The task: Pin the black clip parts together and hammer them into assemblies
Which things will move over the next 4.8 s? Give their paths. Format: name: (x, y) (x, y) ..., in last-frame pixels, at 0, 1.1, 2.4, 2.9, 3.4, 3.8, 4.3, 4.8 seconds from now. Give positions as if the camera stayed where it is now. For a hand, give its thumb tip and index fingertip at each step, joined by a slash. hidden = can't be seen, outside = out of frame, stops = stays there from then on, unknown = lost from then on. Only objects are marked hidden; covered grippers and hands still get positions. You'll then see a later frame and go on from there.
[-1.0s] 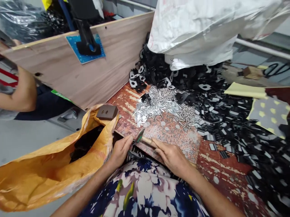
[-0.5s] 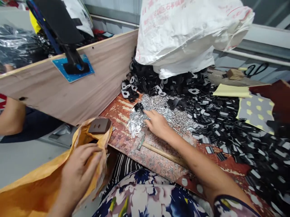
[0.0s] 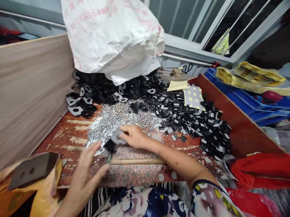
black clip plate with grey pad: (116, 139) (135, 147) (113, 157) (113, 157) (108, 156) (119, 153) (121, 154) (117, 150)
small black clip lever: hidden (141, 136) (110, 164) (110, 164) (106, 163) (111, 162) (117, 160) (110, 162)
right hand: (119, 134)/(114, 134) (146, 137)/(141, 137) (139, 129)/(136, 130) (146, 123)/(143, 123) (132, 142)/(133, 144) (119, 169)/(113, 162) (146, 133)/(141, 136) (142, 134)/(139, 137)

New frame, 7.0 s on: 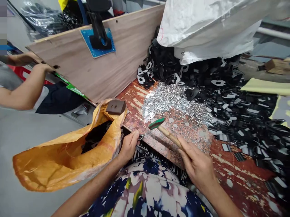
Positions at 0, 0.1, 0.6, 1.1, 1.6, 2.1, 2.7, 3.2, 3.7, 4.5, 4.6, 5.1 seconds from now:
wooden-handled hammer: (171, 137) (165, 141) (176, 149) stops
black clip plate with hole: (190, 94) (190, 94) (191, 94) (177, 117) (171, 139) (173, 139) (179, 134) (161, 126) (163, 130) (163, 129) (163, 128) (163, 125)
small black clip lever: hidden hidden hidden hidden (226, 137) (225, 130) (183, 140) (162, 130) (164, 134) (161, 134) stops
left hand: (138, 132)/(139, 140) (136, 133)/(137, 138) (117, 128)/(117, 128) (173, 124)/(172, 119) (177, 138)/(172, 136) (181, 142)/(176, 144) (187, 141)/(185, 146) (164, 131)/(163, 134) (167, 133)/(164, 136) (164, 131)/(158, 136) (162, 129)/(159, 132) (163, 122)/(164, 126)
right hand: (181, 151)/(177, 137) (179, 151)/(174, 139) (200, 96)/(199, 93) (193, 126)/(187, 125) (230, 135)/(226, 132) (223, 132)/(216, 127) (188, 139)/(182, 134) (181, 126)/(174, 121) (182, 115)/(180, 116) (176, 114)/(173, 116) (179, 114)/(175, 112) (170, 128)/(167, 124)

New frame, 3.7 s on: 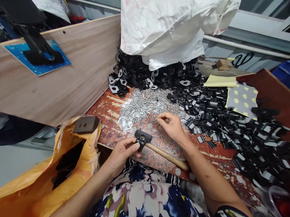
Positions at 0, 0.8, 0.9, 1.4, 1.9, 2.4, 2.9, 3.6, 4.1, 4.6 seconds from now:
wooden-handled hammer: (162, 154) (162, 154) (162, 154) (162, 154) (162, 154) (162, 154) (145, 150) (138, 150) (158, 139) (158, 139)
black clip plate with hole: (142, 139) (141, 139) (139, 139) (137, 137) (138, 138) (124, 155) (116, 156) (115, 156) (136, 159) hidden
small black clip lever: (140, 144) (137, 145) (135, 145) (134, 145) hidden hidden hidden hidden hidden hidden
left hand: (142, 144)/(141, 146) (138, 142)/(134, 148) (136, 140)/(134, 144) (135, 134)/(138, 137) (137, 138)/(135, 142) (124, 157)/(120, 146) (118, 148)/(118, 158) (115, 147)/(117, 158) (129, 145)/(133, 141) (137, 150)/(143, 147)
right hand: (157, 120)/(155, 121) (153, 119)/(151, 120) (156, 118)/(152, 117) (142, 139)/(138, 136) (137, 147)/(135, 150) (138, 155)/(139, 152) (157, 159)/(149, 148) (147, 158)/(140, 147) (136, 173)/(131, 158) (185, 98)/(183, 96)

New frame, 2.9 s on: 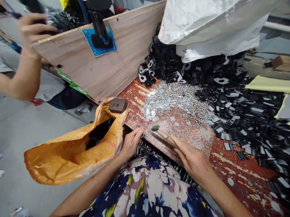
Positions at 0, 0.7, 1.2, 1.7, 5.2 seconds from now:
wooden-handled hammer: (169, 139) (159, 138) (180, 133) stops
black clip plate with hole: (141, 136) (141, 136) (160, 143) hidden hidden
yellow sheet of grey stickers: (285, 108) (285, 108) (285, 108) (285, 108) (284, 51)
left hand: (143, 130)/(142, 139) (141, 129)/(140, 139) (156, 130)/(157, 128) (166, 135)/(169, 135) unknown
right hand: (179, 151)/(173, 138) (168, 147)/(162, 135) (161, 155)/(157, 141) (224, 96)/(220, 94) outside

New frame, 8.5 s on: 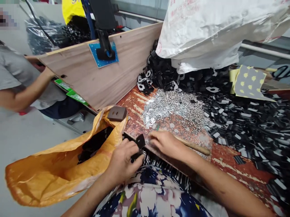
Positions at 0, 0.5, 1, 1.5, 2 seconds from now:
black clip plate with hole: (139, 145) (136, 138) (149, 134) (155, 139) (145, 150)
small black clip lever: (140, 145) (130, 144) (146, 143) hidden hidden
left hand: (142, 154)/(136, 161) (131, 140)/(130, 143) (145, 133)/(146, 137) (150, 141)/(148, 143) (151, 153)/(143, 141)
right hand: (151, 141)/(149, 141) (148, 117)/(146, 120) (150, 139)/(151, 141) (152, 149)/(149, 149) (160, 149)/(159, 146)

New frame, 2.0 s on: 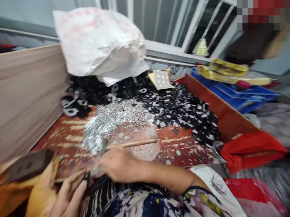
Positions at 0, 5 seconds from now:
black clip plate with hole: (88, 180) (81, 155)
left hand: (93, 179)/(87, 170) (86, 149)/(78, 146)
right hand: (106, 166)/(106, 163) (136, 94)/(133, 92)

